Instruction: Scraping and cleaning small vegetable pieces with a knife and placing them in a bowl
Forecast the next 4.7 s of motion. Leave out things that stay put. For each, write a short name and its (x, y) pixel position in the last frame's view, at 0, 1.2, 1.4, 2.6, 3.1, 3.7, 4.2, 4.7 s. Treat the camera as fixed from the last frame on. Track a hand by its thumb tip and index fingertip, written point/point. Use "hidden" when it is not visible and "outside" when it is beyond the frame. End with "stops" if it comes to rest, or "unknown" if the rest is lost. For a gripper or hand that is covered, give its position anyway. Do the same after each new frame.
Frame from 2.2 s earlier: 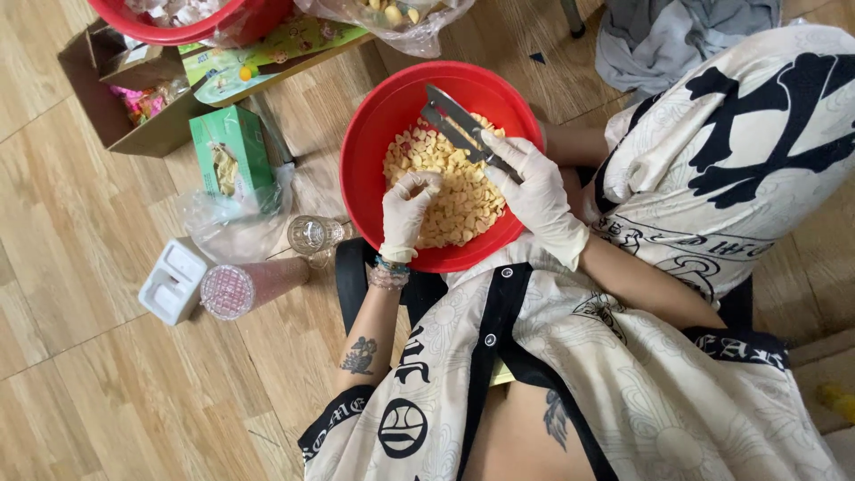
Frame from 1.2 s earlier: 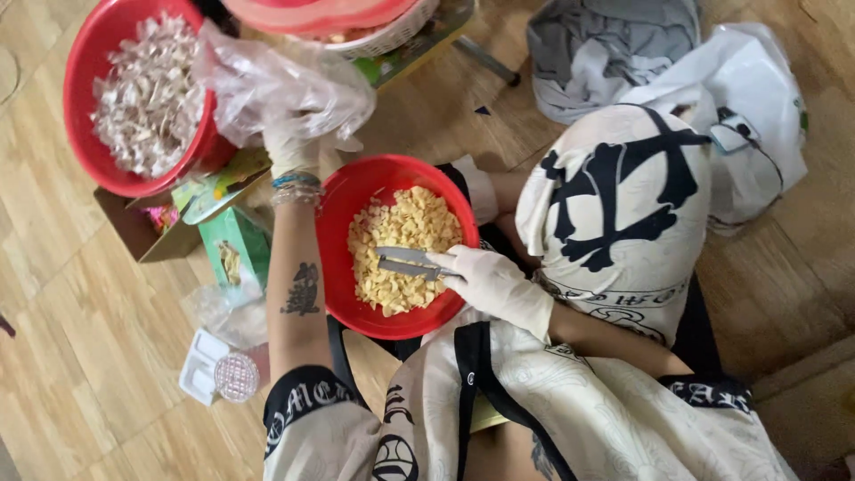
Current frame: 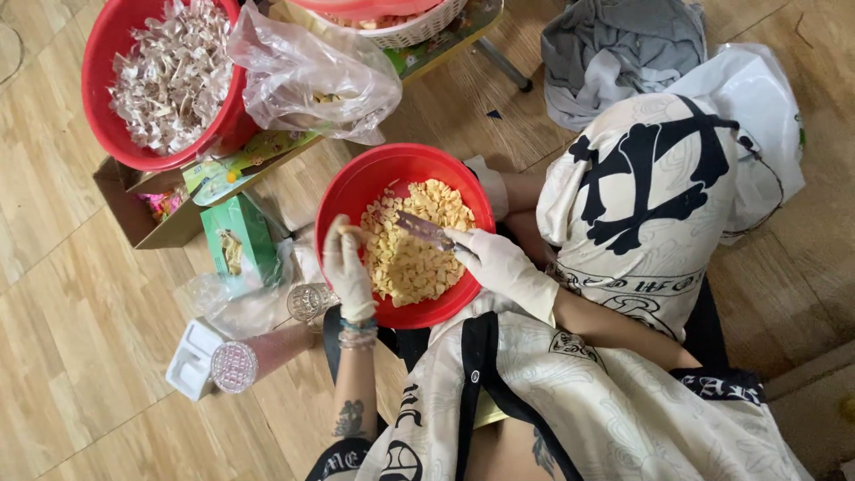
slotted metal peeling knife: (433, 235) (377, 229) (372, 233) (374, 221) (371, 247) (373, 234) (371, 223) (369, 244)
handful of peeled garlic cloves: (350, 231) (368, 242) (375, 247) (391, 246) stops
left hand: (349, 229)/(351, 221) (370, 243)/(368, 230) (382, 242)/(375, 226) (399, 251)/(392, 238) (384, 244)/(381, 235) (395, 245)/(396, 235) (396, 248)/(399, 238) (387, 246)/(388, 238)
right hand: (454, 255)/(442, 232) (401, 250)/(391, 226) (399, 252)/(387, 231) (402, 247)/(392, 229) (399, 261)/(386, 246) (399, 254)/(388, 241) (401, 248)/(390, 232) (399, 261)/(387, 244)

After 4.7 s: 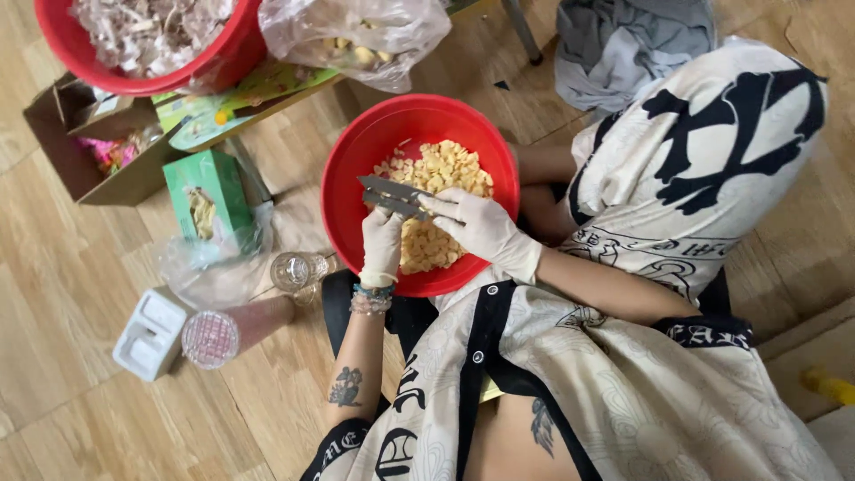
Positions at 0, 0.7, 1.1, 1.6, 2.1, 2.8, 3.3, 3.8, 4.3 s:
slotted metal peeling knife: (402, 199) (401, 196) (400, 192) (405, 188) (404, 189) (402, 194) (403, 192) (417, 167) (402, 195)
handful of peeled garlic cloves: (413, 207) (404, 211) (405, 208) (399, 205) (401, 206) (394, 206) (395, 206) (406, 202) (402, 206)
right hand: (433, 219)/(423, 199) (431, 218)/(421, 200) (429, 217)/(421, 199) (432, 214)/(423, 194) (431, 214)/(422, 194) (432, 216)/(422, 197) (432, 216)/(422, 199) (441, 201)/(434, 178) (434, 216)/(422, 197)

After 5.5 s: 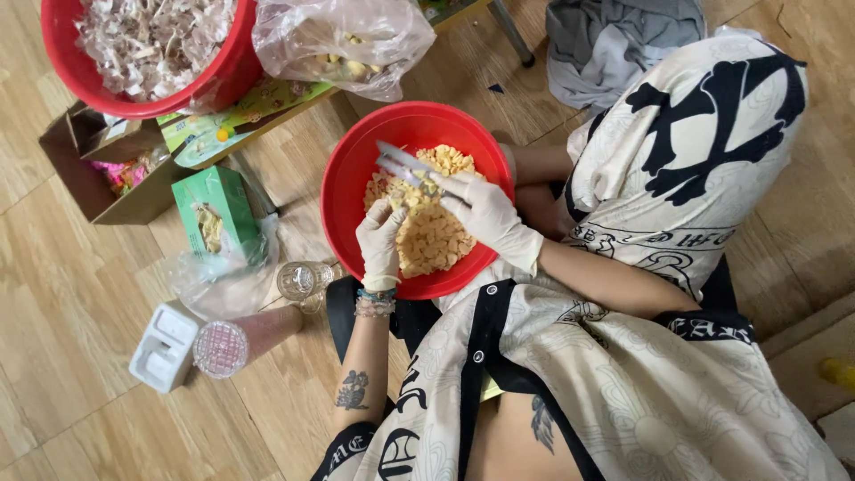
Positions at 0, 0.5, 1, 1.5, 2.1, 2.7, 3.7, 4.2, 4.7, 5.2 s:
slotted metal peeling knife: (412, 168) (400, 199) (399, 200) (402, 190) (399, 201) stops
right hand: (440, 199)/(429, 176) (432, 218)/(420, 198) (434, 217)/(421, 201) (434, 213)/(424, 193) (434, 220)/(421, 202) stops

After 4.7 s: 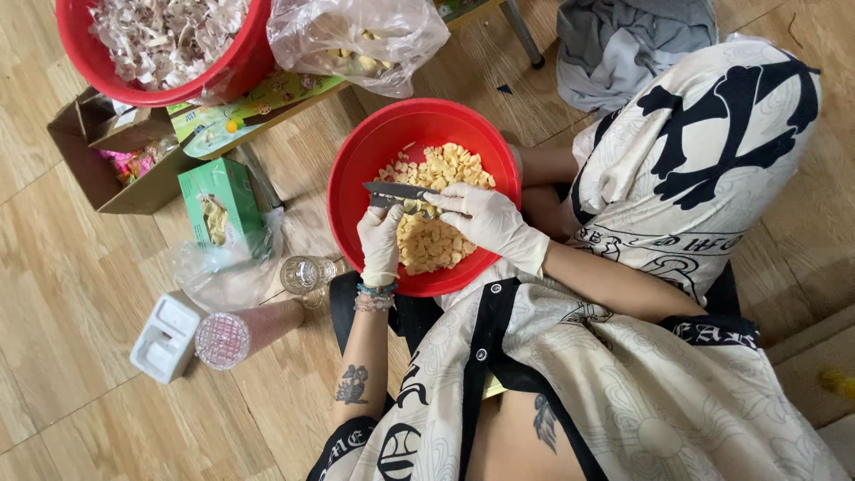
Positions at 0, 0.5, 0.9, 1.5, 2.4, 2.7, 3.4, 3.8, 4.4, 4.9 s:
slotted metal peeling knife: (405, 196) (406, 197) (405, 198) (403, 194) (405, 195) (408, 195) (416, 179) stops
left hand: (406, 202)/(401, 192) (405, 201)/(410, 202) (404, 201)/(410, 207) (400, 201)/(406, 202) (416, 207)/(414, 200) (415, 207)/(413, 203) (422, 200)/(421, 204) (416, 202)/(409, 192) (414, 198)/(419, 200) (421, 205)/(393, 180)
right hand: (440, 217)/(427, 199) (440, 218)/(429, 199) (438, 220)/(426, 202) (436, 215)/(426, 199) (437, 219)/(428, 200) (438, 220)/(427, 200) (445, 204)/(437, 183) stops

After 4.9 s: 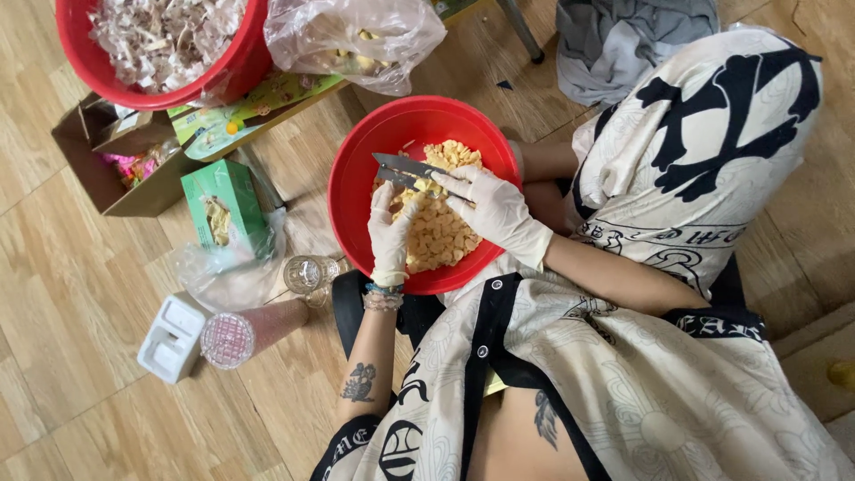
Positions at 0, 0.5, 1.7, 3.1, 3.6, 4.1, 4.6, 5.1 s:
slotted metal peeling knife: (414, 172) (407, 191) (404, 197) (444, 193) (444, 193) (445, 202) (432, 167) (404, 201)
handful of peeled garlic cloves: hidden hidden hidden hidden hidden hidden (372, 183) (397, 220)
left hand: (421, 203)/(394, 179) (440, 202)/(429, 190) (412, 198)/(408, 192) outside (320, 39)/(297, 25) (369, 97)/(369, 84) (370, 186)/(365, 173) (402, 198)/(393, 183)
right hand: (446, 202)/(435, 179) (445, 210)/(432, 195) (446, 214)/(426, 195) (466, 222)/(457, 178) (461, 223)/(454, 182) (463, 227)/(452, 187) (459, 196)/(450, 158) (431, 220)/(415, 193)

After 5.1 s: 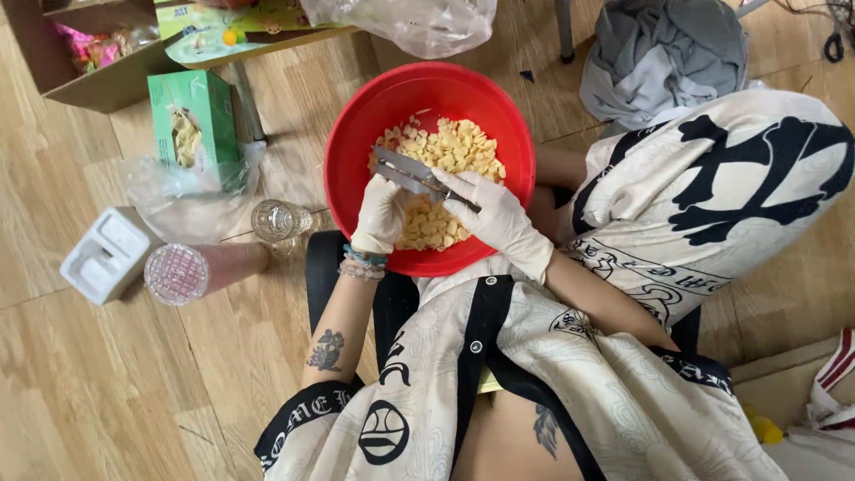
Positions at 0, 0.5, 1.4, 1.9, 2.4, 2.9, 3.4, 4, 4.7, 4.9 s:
slotted metal peeling knife: (418, 178) (417, 177) (427, 163) (424, 165) (435, 146) (424, 169) stops
handful of peeled garlic cloves: (402, 194) (410, 194) (419, 184) (408, 180) (422, 170) (405, 178) (411, 175) (410, 174) (404, 172) (403, 173)
left hand: (414, 173)/(407, 154) (414, 177)/(412, 158) (412, 181)/(411, 160) (419, 175)/(417, 163) (426, 171)/(430, 163) (416, 172)/(416, 156) (422, 178)/(420, 162) (427, 176)/(417, 163) (422, 175)/(414, 150) (420, 172)/(416, 150)
right hand: (441, 204)/(433, 172) (442, 201)/(435, 168) (448, 192)/(445, 159) (448, 193)/(443, 161) (451, 182)/(453, 150) (447, 195)/(442, 164) stops

